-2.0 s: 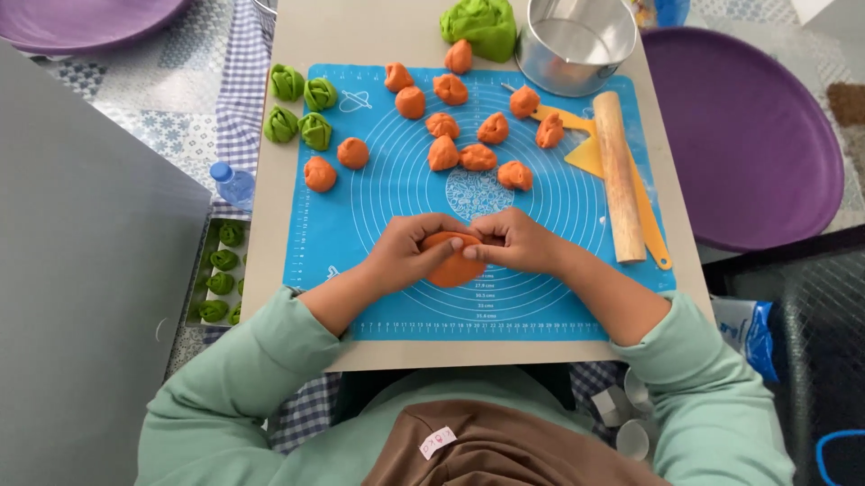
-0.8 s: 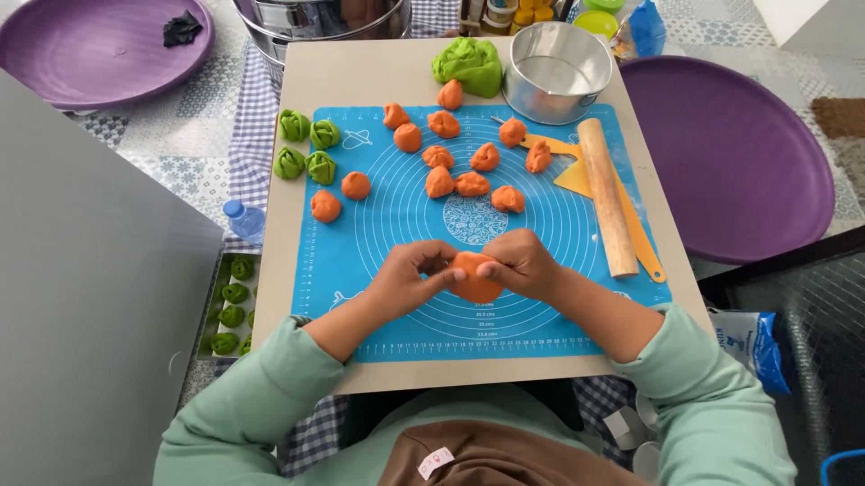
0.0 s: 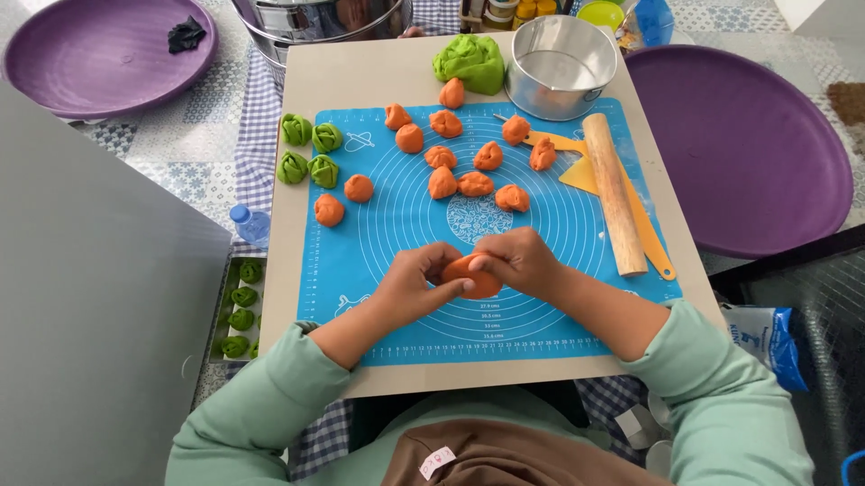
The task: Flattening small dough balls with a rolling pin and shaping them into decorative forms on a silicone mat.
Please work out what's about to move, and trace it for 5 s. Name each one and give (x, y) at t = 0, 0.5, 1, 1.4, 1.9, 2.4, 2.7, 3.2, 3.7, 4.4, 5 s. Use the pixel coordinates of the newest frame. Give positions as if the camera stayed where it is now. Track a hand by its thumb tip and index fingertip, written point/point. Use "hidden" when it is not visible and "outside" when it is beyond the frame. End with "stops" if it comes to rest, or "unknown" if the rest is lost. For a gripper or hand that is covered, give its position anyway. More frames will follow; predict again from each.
flattened orange dough disc: (472, 277) (454, 245) (449, 245) (453, 246) (453, 247) (478, 302) (481, 272) (484, 311) (483, 287) stops
left hand: (470, 285)/(465, 269) (425, 235)/(463, 232) (416, 222)/(458, 227) (419, 225)/(463, 229) (433, 238)/(462, 229) (476, 296)/(485, 292) (480, 283)/(482, 286) (484, 304)/(462, 315) (486, 298)/(498, 273) (490, 302)/(478, 317) (491, 309)/(487, 309)
right hand: (466, 259)/(472, 265) (446, 278)/(452, 257) (525, 199)/(529, 193) (462, 286)/(449, 245) (451, 282)/(452, 273) (456, 261)/(488, 271) (495, 225)/(510, 259) (461, 292)/(456, 269) (500, 252)/(500, 276) (485, 276)/(503, 281) (493, 239)/(492, 272)

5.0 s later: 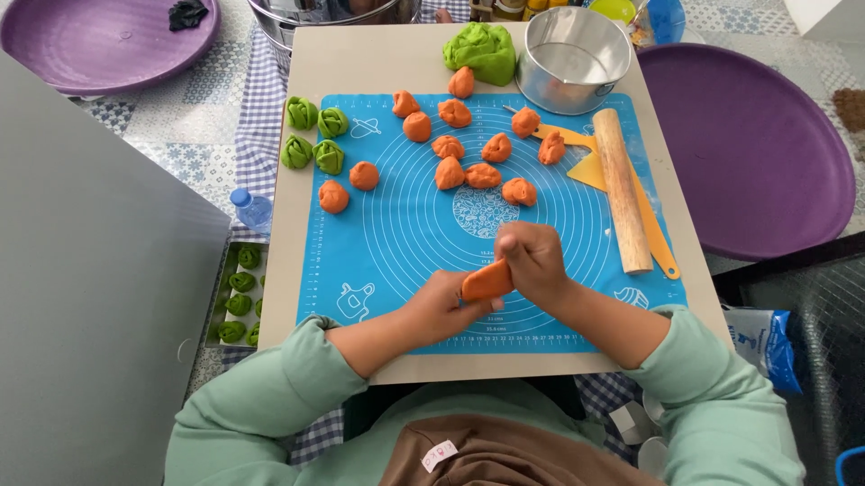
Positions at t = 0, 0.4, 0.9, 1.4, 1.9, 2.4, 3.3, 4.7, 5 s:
flattened orange dough disc: (488, 281) (478, 299) (491, 282) (487, 292) (483, 291) (480, 295) (494, 280) (477, 259) (475, 275)
left hand: (497, 302)/(493, 302) (492, 307)/(471, 318) (496, 299)/(488, 312) (502, 302)/(486, 312) (489, 296)/(478, 307) (496, 300)/(470, 311) (492, 292)/(472, 306) (475, 259)/(482, 245) (474, 272)/(478, 270)
right hand: (503, 232)/(499, 265) (462, 285)/(500, 283) (517, 267)/(478, 269) (476, 276)/(502, 284) (477, 279)/(515, 279) (469, 285)/(505, 281) (556, 281)/(488, 256) (478, 246)/(478, 240) (464, 265)/(463, 246)

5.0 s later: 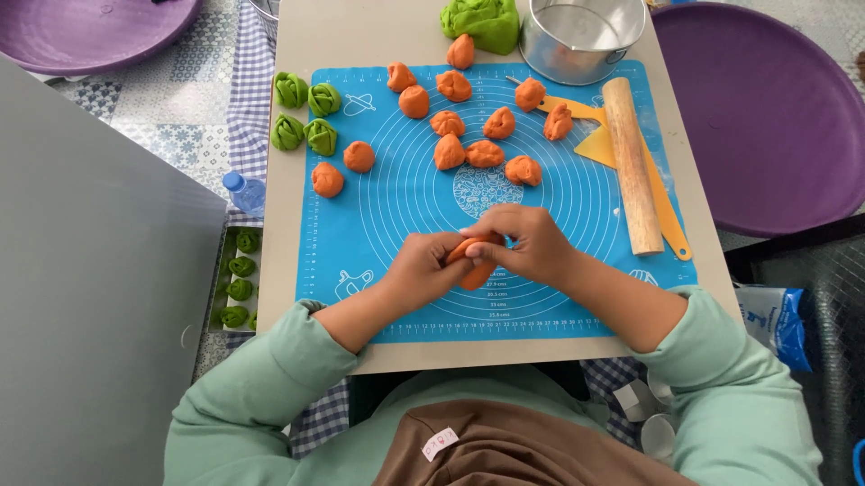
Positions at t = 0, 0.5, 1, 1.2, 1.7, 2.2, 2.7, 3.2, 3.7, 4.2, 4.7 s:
flattened orange dough disc: (474, 262) (472, 246) (473, 257) (482, 251) (483, 238) (464, 233) (476, 253) (485, 256) (481, 272) (491, 238) (487, 257)
left hand: (474, 258)/(478, 256) (472, 247)/(475, 233) (479, 259)/(474, 253) (486, 267)/(482, 252) (484, 260)/(486, 228) (477, 242)/(473, 218) (477, 253)/(480, 237) (492, 270)/(481, 228) (486, 272)/(483, 276) (483, 265)/(474, 276) (484, 259)/(483, 271)
right hand: (463, 252)/(461, 232) (473, 228)/(474, 223) (471, 247)/(468, 234) (487, 233)/(483, 216) (479, 237)/(483, 234) (471, 237)/(488, 237) (473, 226)/(482, 237) (481, 210)/(500, 239) (496, 251)/(467, 234) (539, 183)/(508, 227) (487, 221)/(508, 244)

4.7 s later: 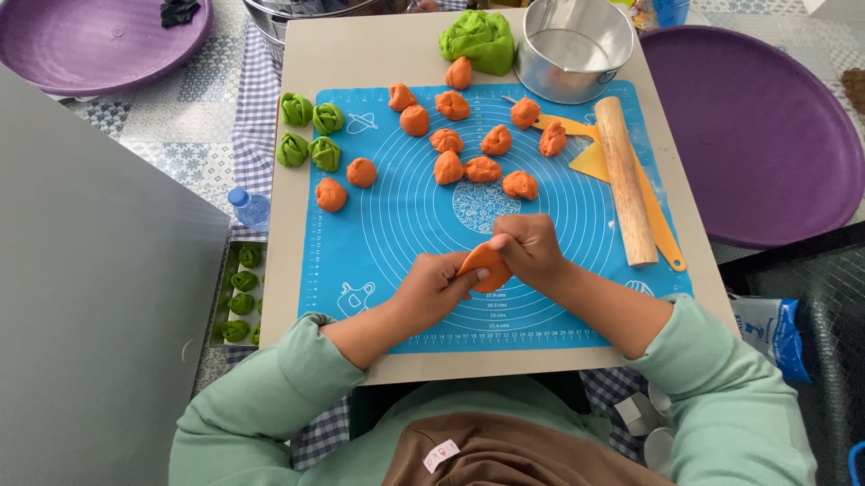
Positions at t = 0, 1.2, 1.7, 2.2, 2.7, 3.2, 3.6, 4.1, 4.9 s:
flattened orange dough disc: (487, 267) (489, 276) (486, 277) (490, 281) (484, 276) (484, 275) (495, 276) (488, 287) (494, 271)
left hand: (484, 269)/(483, 282) (489, 280)/(472, 300) (489, 282)/(471, 297) (495, 302)/(489, 284) (487, 289)/(465, 301) (489, 295)/(477, 298) (490, 294)/(480, 295) (496, 309)/(483, 296) (491, 292)/(477, 298)
right hand: (486, 233)/(507, 255) (491, 256)/(513, 264) (486, 270)/(516, 269) (501, 264)/(522, 270) (478, 276)/(490, 271) (518, 258)/(489, 263) (538, 239)/(519, 261) (492, 275)/(514, 276) (530, 244)/(504, 262)

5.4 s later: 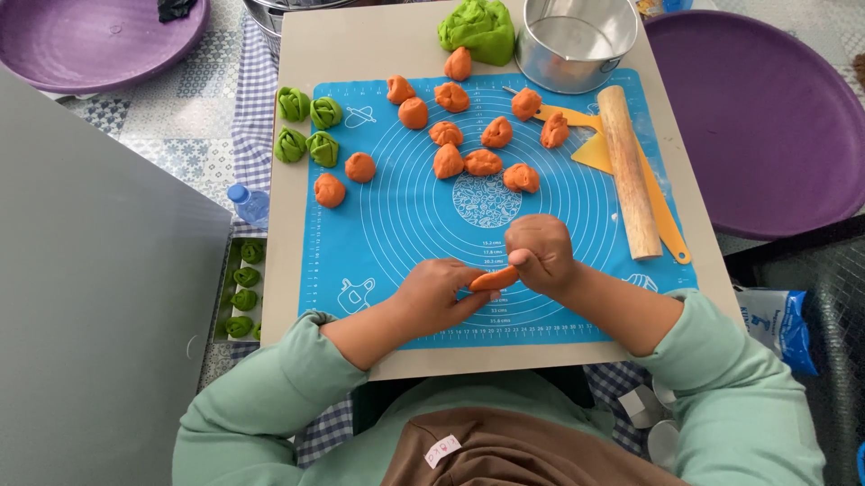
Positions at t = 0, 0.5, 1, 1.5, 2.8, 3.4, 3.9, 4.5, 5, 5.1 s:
left hand: (492, 296)/(491, 288) (497, 304)/(490, 286) (493, 293)/(483, 293) (491, 294)/(480, 295) (492, 300)/(475, 301) (494, 298)/(483, 295) (492, 294)/(472, 301) stops
right hand: (511, 255)/(523, 269) (487, 270)/(515, 273) (490, 257)/(516, 270) (493, 250)/(499, 271) (474, 260)/(504, 273) (481, 255)/(507, 275) (477, 271)/(494, 274) (482, 262)/(492, 275) (505, 242)/(491, 269) (484, 257)/(505, 273)

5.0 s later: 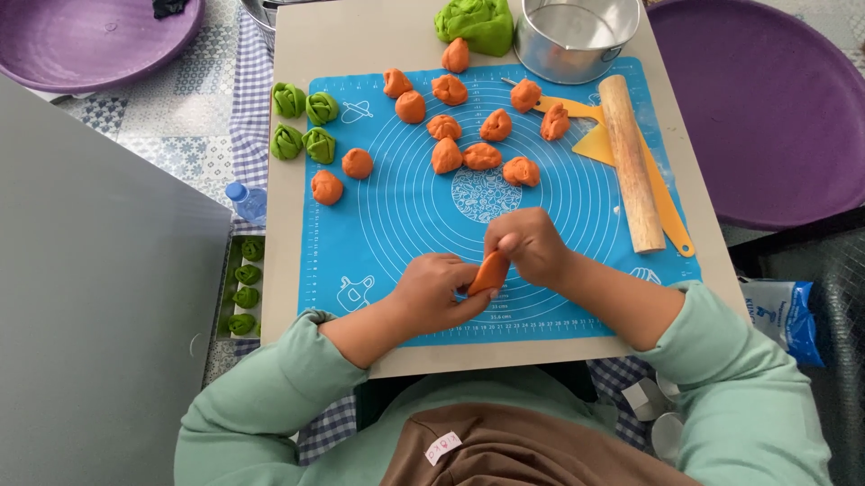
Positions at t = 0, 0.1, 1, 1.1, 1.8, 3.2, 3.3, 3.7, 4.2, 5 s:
left hand: (493, 289)/(473, 297) (492, 294)/(476, 297) (496, 292)/(484, 289) (493, 290)/(481, 291) (492, 288)/(478, 291) (493, 295)/(481, 296) (498, 299)/(488, 288) (493, 289)/(482, 290) (493, 285)/(476, 293) (489, 303)/(477, 300)
right hand: (503, 238)/(491, 265) (483, 253)/(505, 269) (509, 236)/(523, 257) (525, 223)/(516, 253) (517, 230)/(477, 246) (489, 249)/(508, 265) (496, 245)/(515, 261) (505, 242)/(498, 259) (517, 233)/(496, 257) (474, 268)/(504, 272)

